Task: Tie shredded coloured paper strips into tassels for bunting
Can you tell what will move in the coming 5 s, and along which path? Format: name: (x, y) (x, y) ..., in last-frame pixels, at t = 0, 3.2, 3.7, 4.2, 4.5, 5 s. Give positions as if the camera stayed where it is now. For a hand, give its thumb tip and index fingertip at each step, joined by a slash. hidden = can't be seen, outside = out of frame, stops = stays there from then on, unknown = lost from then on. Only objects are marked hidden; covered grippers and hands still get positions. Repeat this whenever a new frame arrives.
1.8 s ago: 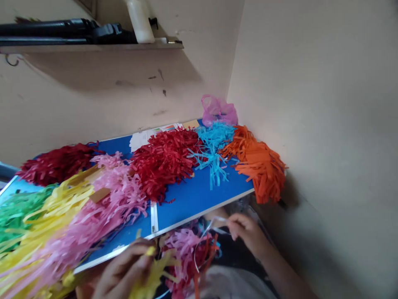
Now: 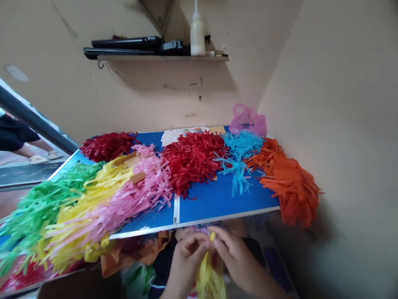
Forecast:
green paper tassel: hidden (50, 205) (24, 214) (121, 226) (194, 255) (211, 259)
thin white string: hidden hidden hidden hidden (208, 228) (217, 232)
left hand: (211, 241)/(210, 241) (53, 199)/(46, 199) outside (113, 204)/(115, 203) (191, 220)/(193, 218) (208, 230)/(209, 241)

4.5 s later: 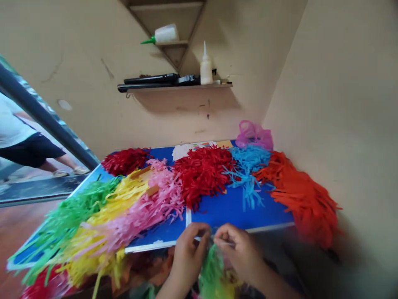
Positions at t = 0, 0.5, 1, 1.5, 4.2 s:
green paper tassel: (211, 269) (231, 271) (234, 271) (230, 281) hidden
thin white string: (223, 242) (232, 246) (240, 251) hidden hidden
left hand: (206, 233)/(208, 231) (223, 243)/(225, 256) (226, 253)/(225, 244) (226, 247)/(226, 252) (231, 226)/(233, 218)
right hand: (216, 241)/(214, 245) (228, 243)/(230, 248) (233, 245)/(231, 251) (232, 240)/(226, 230) (306, 130)/(301, 131)

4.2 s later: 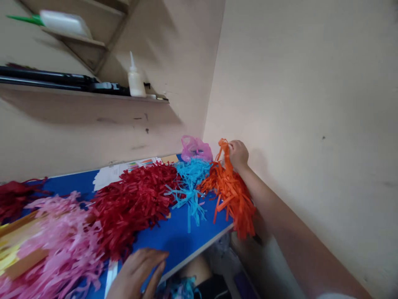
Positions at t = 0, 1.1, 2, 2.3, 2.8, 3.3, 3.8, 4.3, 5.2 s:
orange fringed paper tassel: (225, 162) (101, 282) (169, 242) (163, 245) (165, 243) (167, 238) (164, 233) (161, 244) (159, 241)
left hand: (165, 270)/(169, 256) outside/(57, 286) (166, 264)/(173, 250) (151, 261)/(155, 261) (151, 248)/(150, 251) (154, 250)/(162, 247) (155, 244)/(160, 241) (146, 248)/(147, 257) (152, 246)/(156, 247)
right hand: (229, 144)/(227, 145) outside (188, 259)/(183, 243) (179, 239)/(179, 245) (173, 231)/(177, 233) (175, 228)/(175, 224) (174, 231)/(172, 232) (173, 229)/(177, 232) (167, 239)/(168, 240)

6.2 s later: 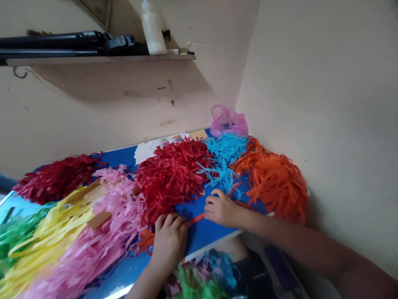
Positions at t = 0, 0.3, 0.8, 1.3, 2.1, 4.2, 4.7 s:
orange fringed paper tassel: (196, 219) (194, 219) (199, 220) (197, 218) (219, 288) outside outside
left hand: (186, 226)/(193, 224) (188, 222)/(192, 224) (189, 221)/(188, 225) (191, 222)/(196, 224) (209, 281)/(218, 281) (202, 275)/(203, 276) (201, 277)/(202, 274)
right hand: (205, 215)/(208, 216) (202, 216)/(204, 217) (207, 212)/(209, 213) (202, 217)/(205, 220) (219, 289)/(222, 274) (238, 190)/(232, 177) (240, 188)/(233, 184)

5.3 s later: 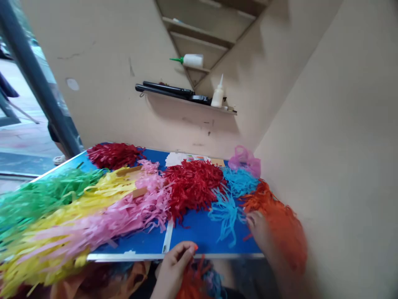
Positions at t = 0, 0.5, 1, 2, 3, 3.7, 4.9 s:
orange fringed paper tassel: (193, 281) (192, 284) (190, 285) (195, 290) outside outside (189, 275)
left hand: (196, 242)/(196, 247) (193, 250)/(194, 255) (189, 259)/(192, 266) (192, 271)/(194, 270) (194, 275)/(195, 275) (200, 274)/(205, 277) (233, 279)/(226, 289)
right hand: (246, 215)/(242, 214) (197, 251)/(198, 249) (196, 256)/(196, 258) (198, 269)/(200, 260) (201, 273)/(204, 270) (211, 270)/(209, 270) (234, 296)/(235, 296)

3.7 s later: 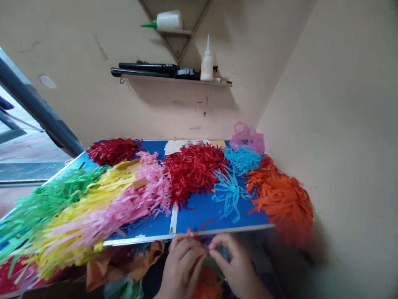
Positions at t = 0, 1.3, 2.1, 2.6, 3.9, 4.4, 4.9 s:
orange fringed paper tassel: (206, 284) (193, 254) (188, 248) (209, 277) (216, 273) stops
light blue paper tassel: (229, 192) (229, 192) (229, 192) (229, 192) (228, 184) (226, 225) (203, 238)
thin white string: hidden hidden (266, 252) (224, 240) (246, 249) (263, 258) (212, 233)
left hand: (202, 253)/(207, 255) (234, 254)/(229, 263) (223, 252)/(217, 254) (212, 245)/(210, 239) (257, 193)/(259, 195) (222, 212)/(221, 213) (197, 239)/(199, 232)
right hand: (214, 248)/(212, 248) (238, 267)/(239, 267) (359, 232)/(349, 236) (225, 240)/(222, 259) (253, 253)/(246, 251) (256, 208)/(250, 205) (211, 226)/(207, 231)

